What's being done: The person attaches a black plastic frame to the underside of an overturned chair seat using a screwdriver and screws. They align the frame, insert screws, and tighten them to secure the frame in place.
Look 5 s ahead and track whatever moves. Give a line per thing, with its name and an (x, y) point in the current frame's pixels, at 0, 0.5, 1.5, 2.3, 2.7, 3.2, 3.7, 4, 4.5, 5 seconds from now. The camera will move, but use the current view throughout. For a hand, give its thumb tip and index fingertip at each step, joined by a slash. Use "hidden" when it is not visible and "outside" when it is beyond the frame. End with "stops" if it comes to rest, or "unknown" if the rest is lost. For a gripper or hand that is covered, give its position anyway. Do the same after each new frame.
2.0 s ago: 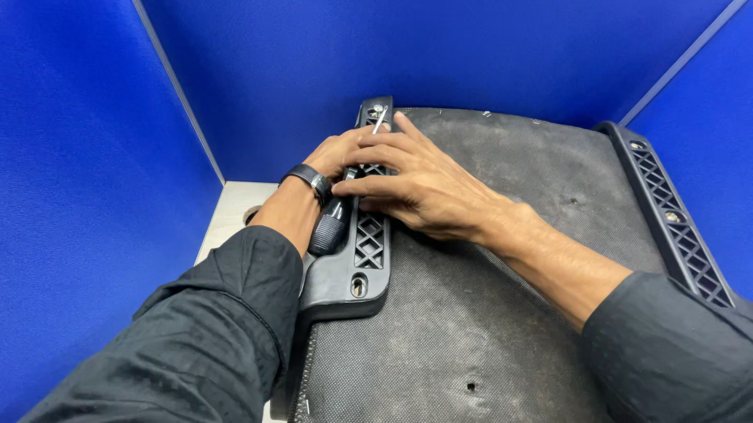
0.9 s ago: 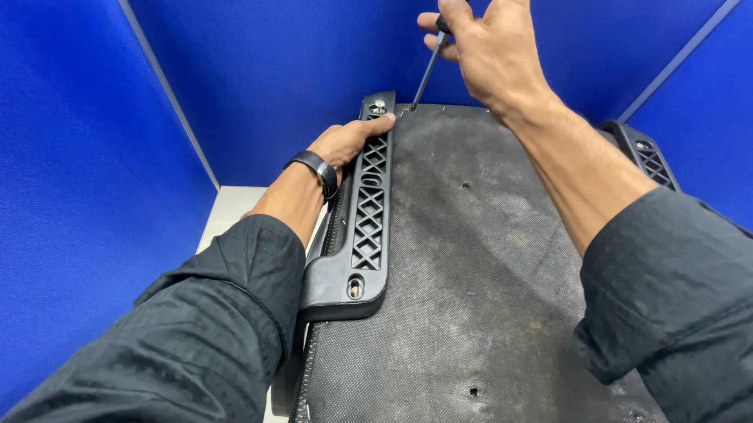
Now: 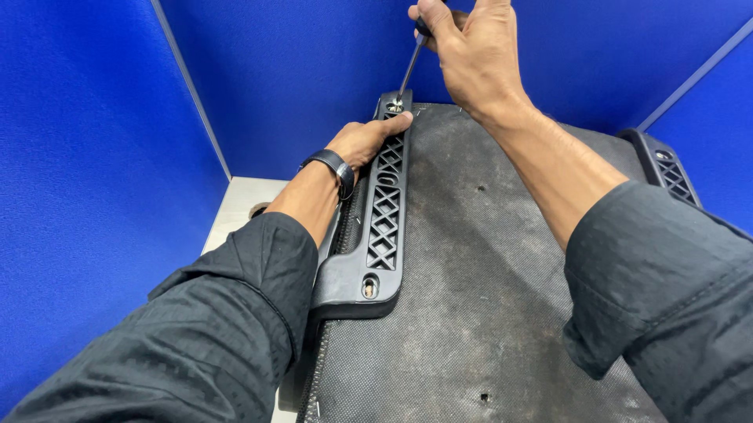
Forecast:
black-handled screwdriver: (425, 25) (427, 23) (425, 28) (426, 22) (419, 41) (427, 19) (443, 35) (424, 38) (429, 38) (430, 46)
left hand: (409, 115)/(402, 145) (410, 117)/(396, 144) (408, 119)/(393, 145) (408, 124)/(385, 146) (407, 125)/(396, 150) (408, 114)/(400, 139) (406, 119)/(397, 138) (406, 121)/(397, 137) (407, 124)/(398, 143) (413, 152)/(396, 149)
right hand: outside/(421, 4) outside/(450, 17) outside outside outside outside outside/(462, 11) outside/(454, 28) outside/(465, 30) (446, 1)/outside

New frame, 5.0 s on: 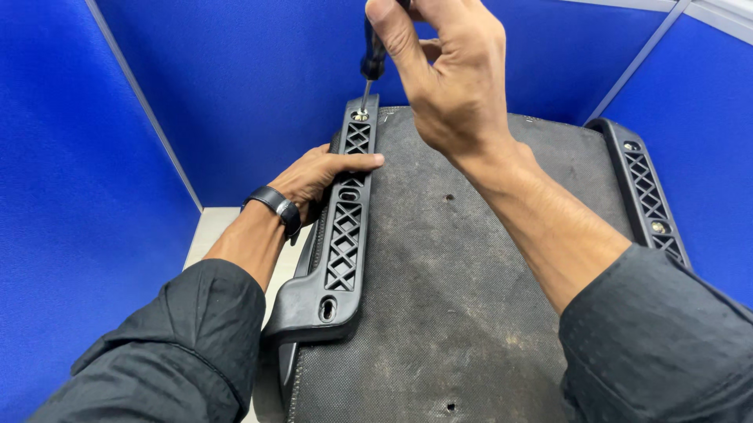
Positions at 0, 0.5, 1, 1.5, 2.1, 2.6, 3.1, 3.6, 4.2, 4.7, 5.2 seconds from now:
black-handled screwdriver: (375, 56) (378, 47) (380, 44) (382, 38) (371, 45) (377, 44) (368, 56) (379, 53) (378, 48) (369, 41) (381, 43)
left hand: (380, 159)/(366, 155) (382, 178)/(370, 145) (376, 181)/(364, 149) (382, 173)/(364, 157) (382, 179)/(359, 157) (382, 178)/(361, 153) (383, 179)/(364, 153) (373, 170)/(363, 173) (370, 176)/(358, 169) stops
right hand: (384, 11)/(380, 0) outside/(386, 1) outside/(418, 37) outside/(411, 11) outside/(385, 7) outside/(394, 5) outside outside outside/(397, 21) outside/(427, 45) outside/(441, 47)

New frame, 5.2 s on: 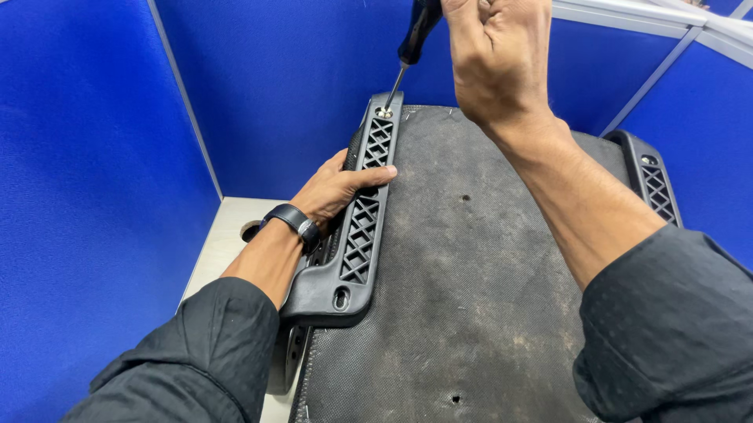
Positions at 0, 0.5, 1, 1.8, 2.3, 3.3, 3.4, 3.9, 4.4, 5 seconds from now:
right hand: outside/(473, 48) outside/(453, 38) outside/(432, 26) outside outside outside/(422, 0) outside outside outside outside/(429, 7)

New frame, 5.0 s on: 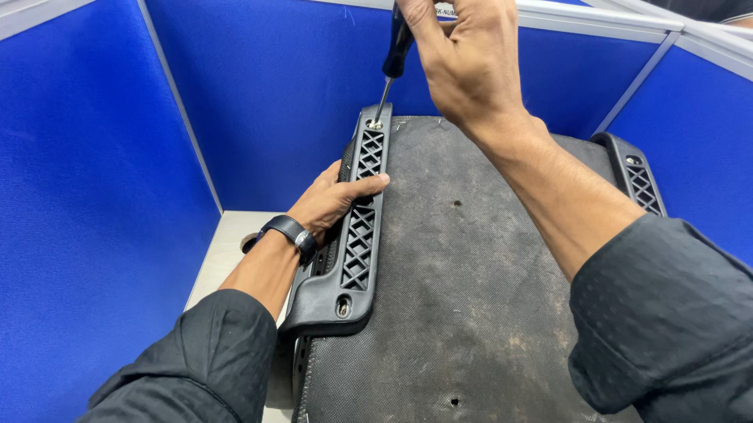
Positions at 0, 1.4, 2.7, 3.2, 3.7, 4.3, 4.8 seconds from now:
right hand: outside/(414, 26) outside/(409, 27) outside/(407, 26) (409, 3)/(398, 10) outside/(403, 18) outside/(415, 9) outside/(418, 12)

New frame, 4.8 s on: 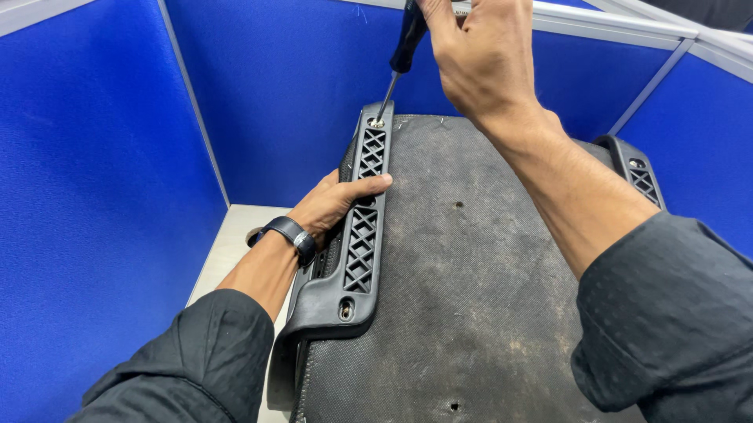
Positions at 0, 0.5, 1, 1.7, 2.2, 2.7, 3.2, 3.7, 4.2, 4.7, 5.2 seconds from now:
black-handled screwdriver: (406, 49) (400, 52) (392, 57) (407, 57) (401, 58) stops
right hand: outside/(429, 12) outside/(430, 37) outside/(426, 43) outside/(419, 18) (405, 0)/(415, 25) outside/(432, 44) (407, 3)/(411, 28) (390, 7)/(414, 25) outside/(417, 31) (398, 2)/(416, 6) outside/(427, 42)

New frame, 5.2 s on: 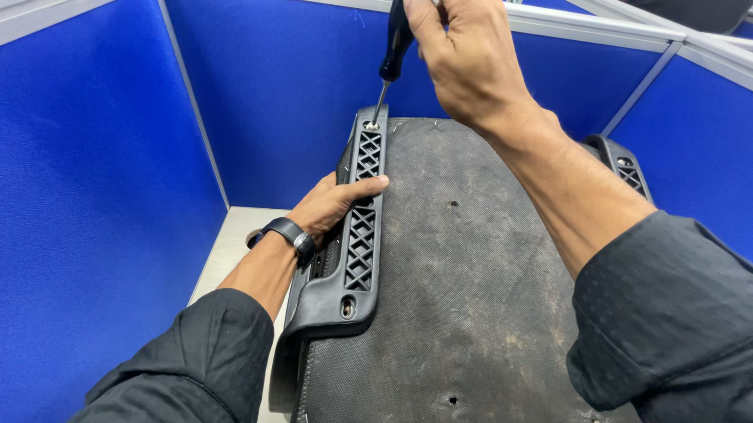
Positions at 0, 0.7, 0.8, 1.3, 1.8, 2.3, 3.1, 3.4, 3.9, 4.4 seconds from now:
right hand: outside/(422, 38) outside/(413, 13) outside/(410, 9) (397, 5)/(394, 16) outside/(395, 12) outside/(389, 1) outside/(409, 7) outside/(403, 12) outside outside/(416, 42)

